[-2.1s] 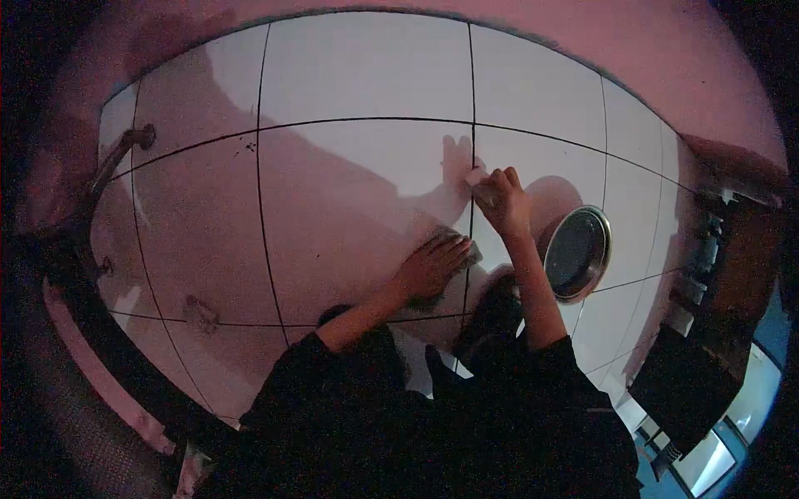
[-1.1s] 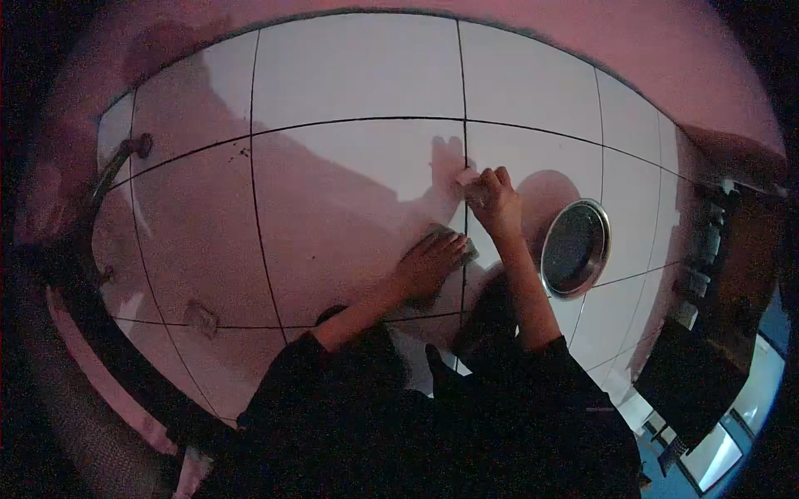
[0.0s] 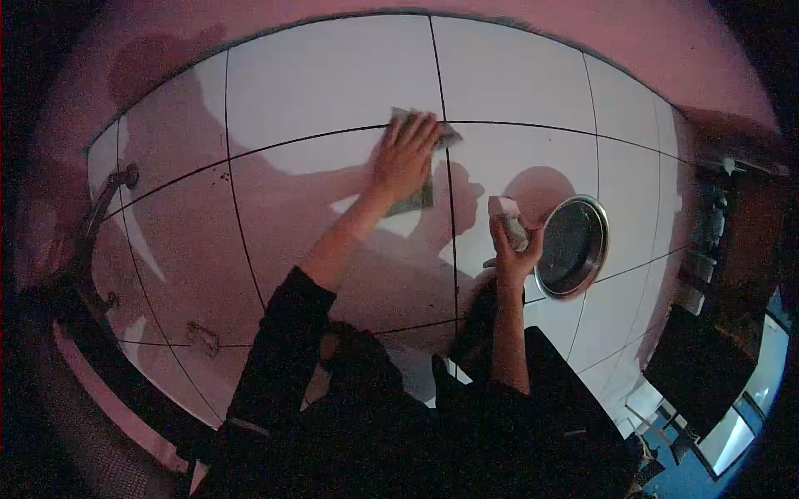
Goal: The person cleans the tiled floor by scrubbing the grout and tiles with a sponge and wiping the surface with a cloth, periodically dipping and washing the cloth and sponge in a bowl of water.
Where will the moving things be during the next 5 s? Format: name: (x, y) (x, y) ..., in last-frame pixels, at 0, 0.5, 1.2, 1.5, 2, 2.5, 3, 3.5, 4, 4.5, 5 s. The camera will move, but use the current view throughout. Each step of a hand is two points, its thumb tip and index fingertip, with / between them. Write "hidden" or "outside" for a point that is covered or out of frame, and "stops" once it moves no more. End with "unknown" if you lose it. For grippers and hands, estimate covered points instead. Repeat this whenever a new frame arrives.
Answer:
grey cleaning cloth: (416, 157) (432, 273) (388, 242) (335, 262) (331, 263) (329, 265) (330, 265) (304, 239) (390, 178) (363, 178) (428, 246)
pink and white scrubbing sponge: (509, 222) (506, 213) (446, 195) (388, 190) (381, 187) (377, 195) (375, 204) (446, 178) (469, 203) (484, 194) (476, 195)
left hand: (426, 154)/(438, 121) (440, 275)/(459, 256) (396, 240)/(406, 212) (347, 259)/(342, 227) (339, 254)/(323, 227) (337, 254)/(319, 230) (336, 254)/(320, 232) (306, 220)/(279, 202) (396, 169)/(399, 136) (372, 162)/(348, 131) (437, 241)/(446, 213)
right hand: (496, 218)/(516, 217) (494, 210)/(515, 209) (432, 198)/(452, 190) (384, 200)/(392, 183) (377, 193)/(385, 181) (373, 203)/(379, 191) (377, 205)/(384, 190) (428, 187)/(449, 179) (455, 205)/(472, 200) (471, 194)/(494, 192) (462, 194)/(482, 190)

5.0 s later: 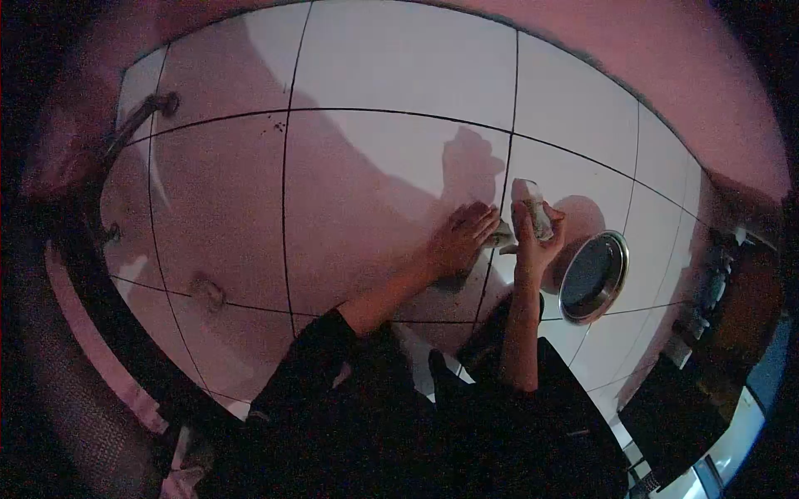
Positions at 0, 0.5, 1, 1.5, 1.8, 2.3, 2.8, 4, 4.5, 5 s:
grey cleaning cloth: (471, 246) (328, 189) (452, 251) (309, 206) (303, 218) stops
pink and white scrubbing sponge: (533, 208) (522, 206) (534, 216) (461, 212) (430, 221) (430, 223) (429, 222) (430, 233) (416, 245) (408, 237)
left hand: (480, 243)/(496, 218) (335, 172)/(307, 149) (463, 249)/(473, 218) (312, 189)/(285, 167) (302, 200)/(275, 181) stops
right hand: (521, 205)/(538, 205) (509, 203)/(530, 204) (522, 211)/(543, 211) (450, 217)/(470, 207) (425, 231)/(439, 219) (432, 226)/(446, 213) (439, 224)/(446, 211) (433, 240)/(444, 227) (415, 251)/(426, 236) (403, 246)/(414, 234)

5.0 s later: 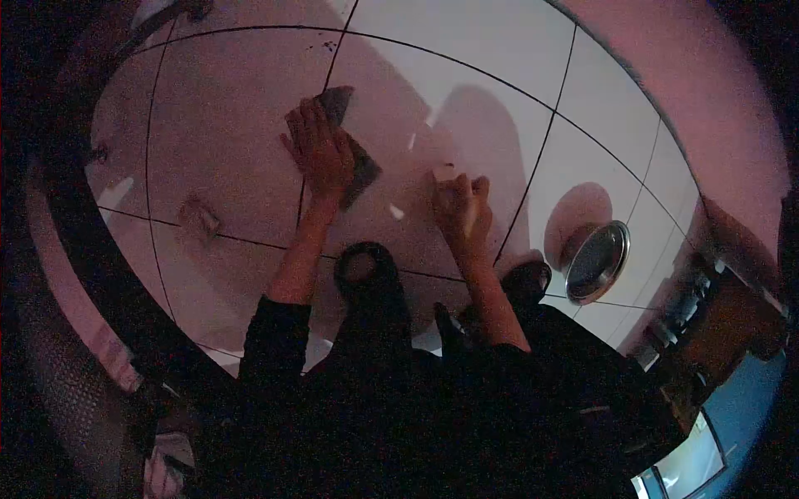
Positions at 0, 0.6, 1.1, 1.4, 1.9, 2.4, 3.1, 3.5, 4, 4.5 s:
grey cleaning cloth: (335, 147) (332, 147) (337, 145) (340, 144) (459, 161) (375, 172) (485, 159) (481, 73) (537, 132) (506, 212)
pink and white scrubbing sponge: (447, 185) (446, 195) (443, 195) (503, 166) (541, 189) (536, 189) (598, 190) (681, 156) (663, 237) (618, 234)
right hand: (439, 193)/(455, 183) (435, 202)/(453, 190) (436, 198)/(452, 186) (483, 165)/(507, 163) (531, 184)/(551, 190) (524, 183)/(546, 186) (594, 185)/(605, 193) (677, 153)/(681, 155) (658, 238)/(667, 237) (608, 235)/(623, 232)

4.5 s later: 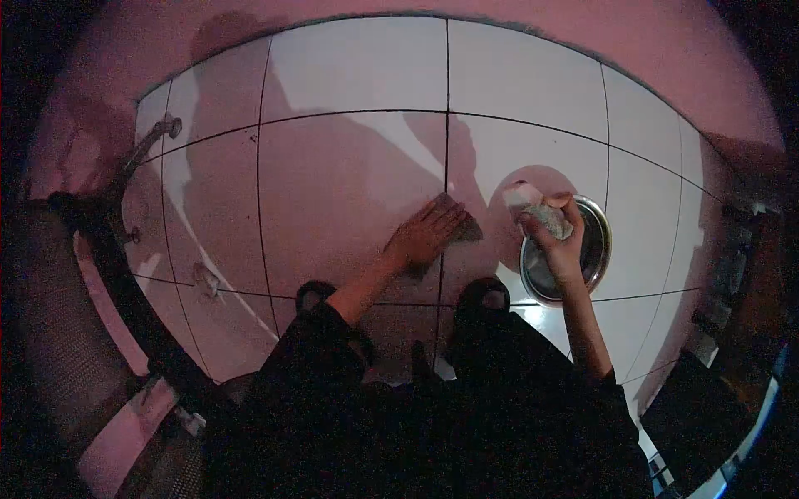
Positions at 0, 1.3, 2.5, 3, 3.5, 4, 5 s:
grey cleaning cloth: (436, 233) (425, 247) (404, 146) (368, 147) (432, 151) (443, 214) (361, 145)
pink and white scrubbing sponge: (538, 211) (509, 192) (484, 175) (498, 182) (516, 185) (512, 193) (474, 173)
left hand: (442, 242)/(463, 212) (435, 266)/(455, 245) (424, 141)/(416, 113) (385, 136)/(373, 112) (448, 152)/(453, 124) (455, 225)/(471, 202) (378, 133)/(365, 110)
right hand: (525, 217)/(545, 205) (496, 201)/(515, 186) (472, 183)/(489, 169) (487, 190)/(507, 176) (504, 190)/(520, 180) (499, 198)/(518, 187) (464, 183)/(479, 167)

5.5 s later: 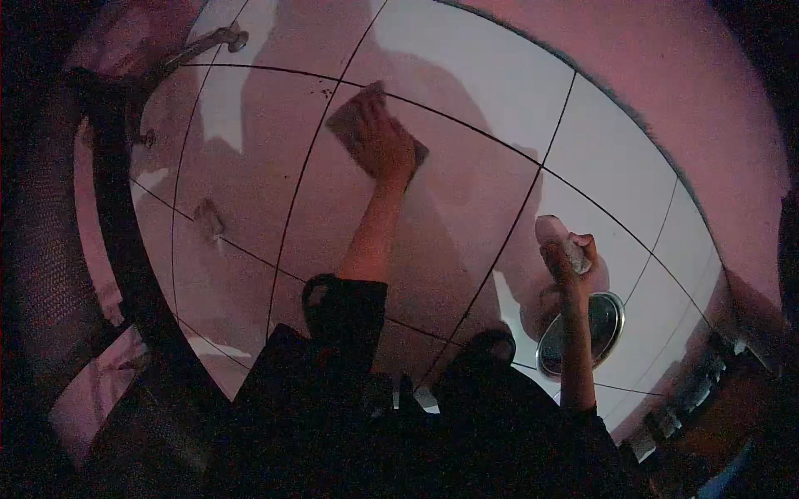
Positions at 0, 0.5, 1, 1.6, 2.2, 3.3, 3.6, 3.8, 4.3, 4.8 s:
grey cleaning cloth: (376, 135) (440, 160) (540, 210) (543, 251) (495, 174) (510, 196) (535, 267) (520, 250) (558, 212) (541, 275)
pink and white scrubbing sponge: (563, 245) (578, 263) (594, 282) (591, 284) (592, 282) (605, 299) (613, 305) (610, 308) (629, 332) (611, 327)
left hand: (394, 115)/(375, 91) (463, 152)/(457, 120) (553, 219)/(566, 192) (559, 272)/(571, 246) (512, 180)/(523, 153) (526, 202)/(538, 175) (539, 285)/(563, 265) (539, 261)/(547, 234) (570, 224)/(588, 202) (542, 292)/(567, 282)
right hand: (550, 248)/(568, 240) (568, 267)/(586, 263) (584, 282)/(598, 280) (581, 283)/(597, 280) (584, 283)/(598, 280) (594, 299)/(608, 296) (603, 303)/(618, 301) (601, 308)/(614, 304) (627, 330)/(632, 332) (606, 326)/(617, 322)

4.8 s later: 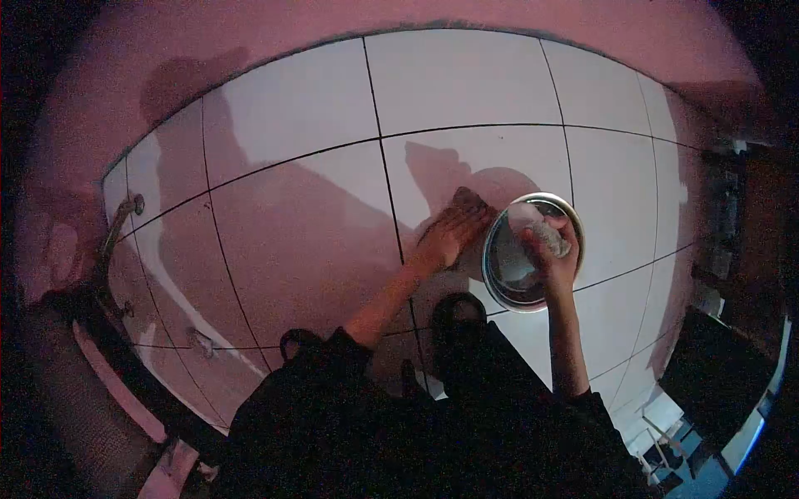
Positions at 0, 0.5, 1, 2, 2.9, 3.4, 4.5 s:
grey cleaning cloth: (454, 225) (418, 203) (404, 207) (401, 204) (423, 199) (432, 210) (367, 167)
pink and white scrubbing sponge: (538, 230) (536, 232) (536, 232) (532, 229) (533, 228) (531, 230) (572, 235)
left hand: (467, 238)/(483, 213) (378, 170)/(429, 159) (382, 172)/(429, 163) (396, 208)/(371, 183) (420, 223)/(424, 200) (429, 229)/(431, 209) (381, 188)/(360, 163)
right hand: (530, 232)/(543, 220) (521, 235)/(537, 223) (525, 236)/(540, 224) (520, 233)/(536, 222) (520, 232)/(538, 221) (519, 233)/(536, 221) (568, 233)/(577, 228)

